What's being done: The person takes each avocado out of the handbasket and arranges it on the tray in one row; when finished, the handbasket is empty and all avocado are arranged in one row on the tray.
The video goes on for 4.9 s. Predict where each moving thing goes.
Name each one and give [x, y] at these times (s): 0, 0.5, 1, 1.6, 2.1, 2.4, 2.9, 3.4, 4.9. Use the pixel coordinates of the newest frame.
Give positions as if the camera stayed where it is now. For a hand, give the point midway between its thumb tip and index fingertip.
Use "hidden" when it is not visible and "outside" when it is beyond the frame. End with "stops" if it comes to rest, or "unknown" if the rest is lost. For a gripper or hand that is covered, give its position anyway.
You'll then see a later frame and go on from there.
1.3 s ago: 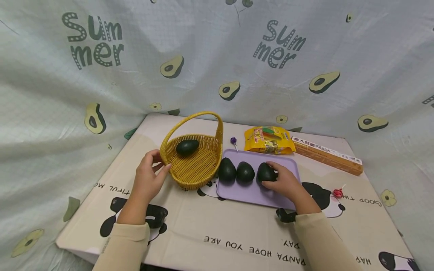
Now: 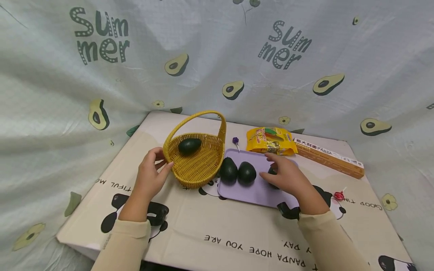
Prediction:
right hand: [259, 165] [236, 152] [223, 148] [206, 143] [194, 143] [190, 143] [183, 143] [178, 147] [185, 149]

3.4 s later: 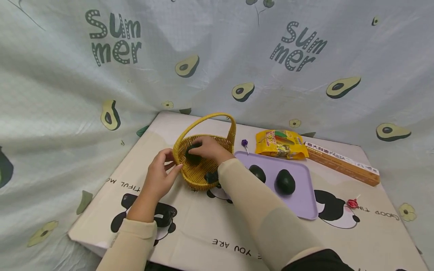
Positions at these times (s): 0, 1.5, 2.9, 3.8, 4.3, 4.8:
dark green avocado: [194, 154] [202, 153] [252, 154] [297, 165] [302, 175] [294, 182]
right hand: [187, 148] [194, 150] [243, 149] [289, 154] [293, 166] [287, 175]

